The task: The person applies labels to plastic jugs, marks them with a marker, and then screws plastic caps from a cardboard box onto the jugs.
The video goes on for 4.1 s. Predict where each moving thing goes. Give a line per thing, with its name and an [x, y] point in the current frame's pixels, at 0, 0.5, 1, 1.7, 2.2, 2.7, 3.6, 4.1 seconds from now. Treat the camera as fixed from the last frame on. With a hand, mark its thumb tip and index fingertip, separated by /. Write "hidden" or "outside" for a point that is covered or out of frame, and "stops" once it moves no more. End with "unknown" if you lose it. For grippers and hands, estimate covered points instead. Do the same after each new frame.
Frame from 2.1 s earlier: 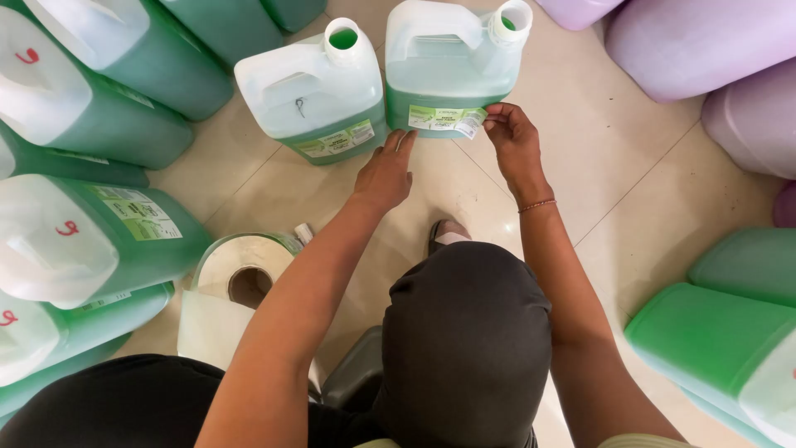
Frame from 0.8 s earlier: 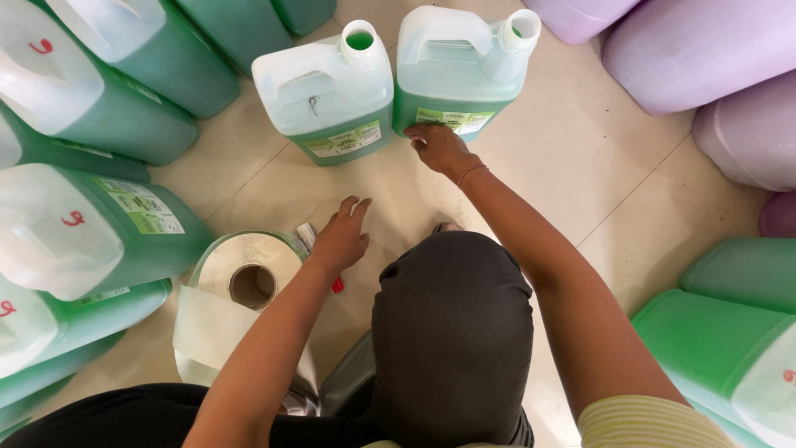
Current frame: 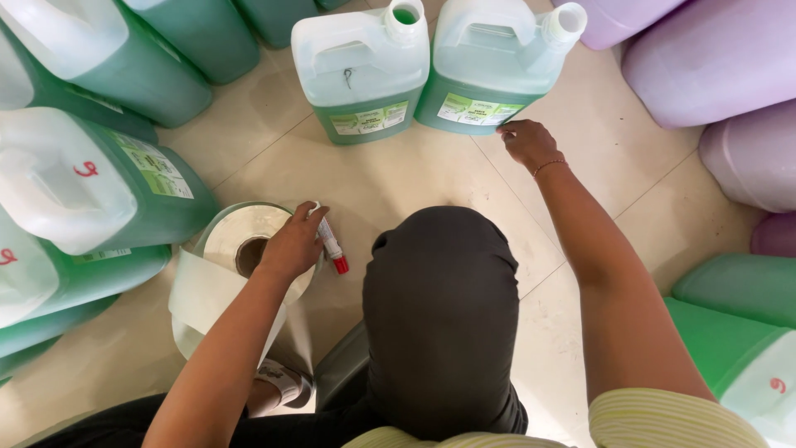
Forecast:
green and white product label: [478, 111] [478, 111] [478, 111] [478, 111] [478, 111] [467, 102] [469, 104] [462, 109]
left hand: [319, 243]/[326, 209] [329, 242]/[335, 209] [350, 240]/[352, 208] [362, 238]/[367, 207] [382, 230]/[382, 203] [440, 158]/[434, 155] [423, 125]/[421, 125] [420, 134]/[418, 133]
right hand: [507, 135]/[499, 133] [481, 148]/[485, 136] [482, 140]/[480, 131] [478, 136]/[478, 128] [479, 130]/[474, 132] [475, 140]/[473, 140] [476, 146]/[469, 148] [480, 150]/[472, 152]

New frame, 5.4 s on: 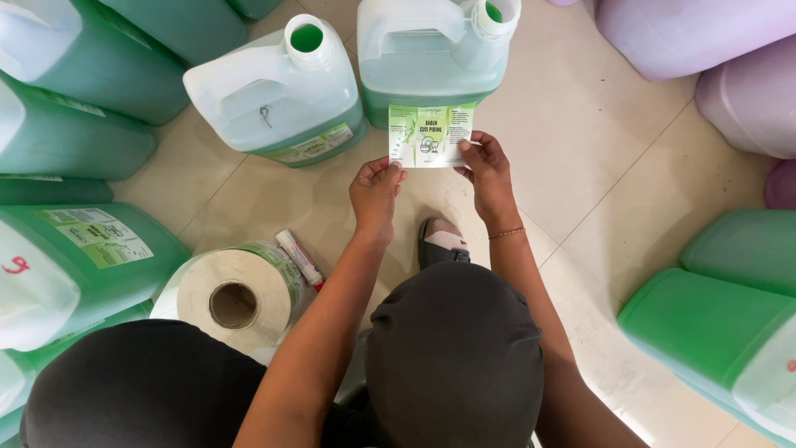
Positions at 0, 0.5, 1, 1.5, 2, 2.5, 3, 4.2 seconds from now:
green and white product label: [430, 136] [426, 126] [428, 125] [434, 121] [435, 119] [434, 118] [434, 116] [426, 132]
left hand: [395, 165]/[394, 161] [394, 150]/[390, 149] [392, 150]/[372, 138] [413, 142]/[426, 111] [409, 136]/[425, 116] [407, 137]/[424, 123] [408, 137]/[426, 125] [409, 139]/[399, 131]
right hand: [465, 141]/[465, 137] [457, 136]/[461, 133] [459, 135]/[462, 132] [460, 132]/[463, 128] [460, 129]/[463, 126] [460, 127]/[462, 122] [461, 126]/[464, 120] [442, 160]/[456, 148]

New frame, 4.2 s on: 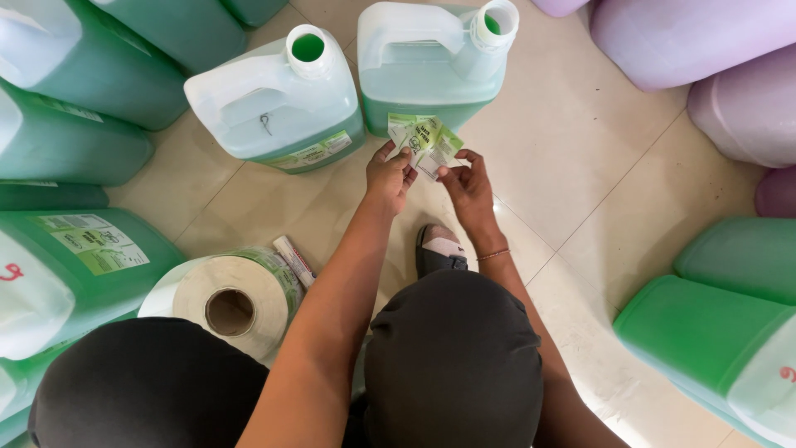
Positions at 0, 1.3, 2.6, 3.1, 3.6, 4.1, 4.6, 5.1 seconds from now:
green and white product label: [424, 143] [427, 136] [429, 127] [429, 126] [438, 119] [433, 122] [424, 138] [430, 143]
left hand: [408, 150]/[397, 141] [404, 155]/[389, 134] [373, 115]/[409, 117] [378, 117]/[419, 109] [384, 104]/[418, 82] [382, 103]/[412, 83] [376, 126]/[408, 133] [405, 149]/[406, 142]
right hand: [441, 170]/[454, 158] [457, 141]/[463, 133] [463, 133]/[475, 130] [464, 131]/[478, 127] [471, 128]/[481, 124] [467, 132]/[471, 130] [440, 169]/[446, 162] [457, 165]/[463, 165]

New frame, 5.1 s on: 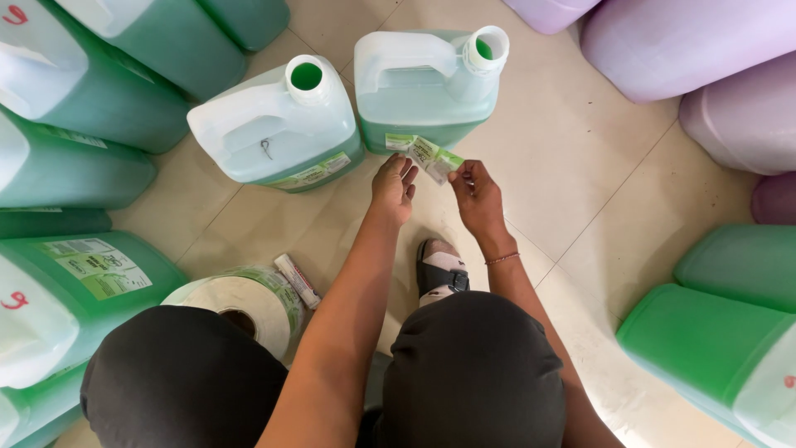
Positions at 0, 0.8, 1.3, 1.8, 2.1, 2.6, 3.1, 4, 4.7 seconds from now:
green and white product label: [424, 154] [426, 139] [424, 134] [414, 134] [407, 137] [420, 142] [420, 142] [420, 142] [428, 137]
left hand: [400, 160]/[401, 153] [409, 157]/[413, 148] [426, 155]/[426, 156] [441, 155]/[438, 158] [443, 157]/[446, 155] [409, 170]/[422, 157] [426, 183]/[454, 131] [429, 187]/[440, 146] [443, 149]/[441, 147]
right hand: [451, 174]/[458, 174] [458, 142]/[464, 140] [454, 139]/[460, 138] [457, 137]/[460, 133] [469, 136]/[473, 132] [461, 154]/[465, 133] [467, 179]/[479, 148] [464, 187]/[475, 158] [459, 152]/[470, 142]

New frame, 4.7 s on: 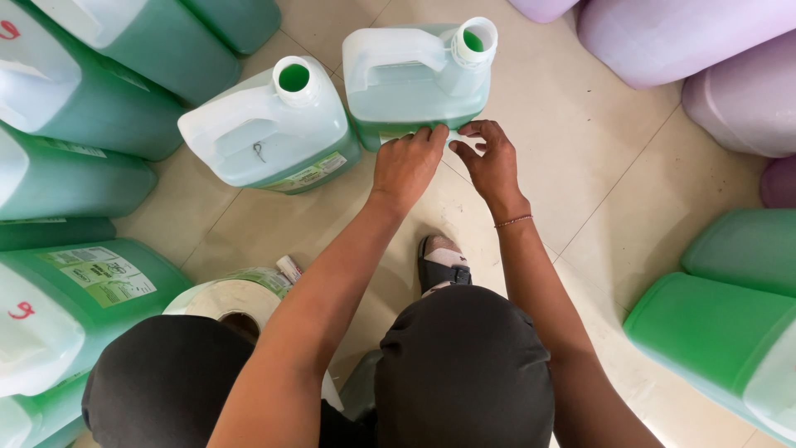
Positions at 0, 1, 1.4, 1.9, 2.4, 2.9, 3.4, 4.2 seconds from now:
green and white product label: [420, 131] [399, 172] [402, 173] [429, 188] [426, 193] [412, 162] [410, 150] [409, 149]
left hand: [435, 141]/[433, 139] [379, 166]/[388, 161] [384, 163]/[386, 155] [383, 190]/[381, 183] [393, 188]/[395, 184] [380, 159]/[374, 158] [378, 148]/[371, 148] [378, 138]/[371, 142]
right hand: [452, 144]/[462, 133] [407, 202]/[417, 202] [423, 194]/[432, 196] [460, 187]/[467, 183] [459, 191]/[465, 178] [447, 154]/[456, 145] [444, 141]/[454, 134] [444, 139]/[454, 134]

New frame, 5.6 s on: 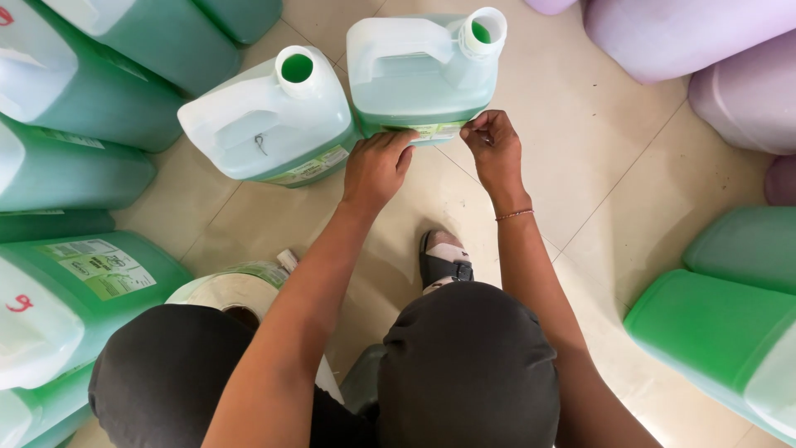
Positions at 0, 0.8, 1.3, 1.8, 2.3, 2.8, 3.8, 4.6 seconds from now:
white marker with red cap: [289, 260] [289, 260] [289, 260] [289, 260] [289, 260] [289, 260] [277, 281] [200, 436]
left hand: [410, 150]/[412, 133] [432, 144]/[436, 136] [433, 147]/[434, 146] [397, 142]/[404, 141] [353, 201]/[358, 189] [239, 283]/[244, 268] [314, 296]/[302, 278] [398, 236]/[388, 255]
right hand: [463, 132]/[474, 127] [466, 135]/[475, 129] [457, 144]/[451, 136] [469, 130]/[455, 123] [416, 147]/[402, 141] [389, 139]/[379, 137] [325, 278]/[314, 265] [340, 185]/[349, 184]

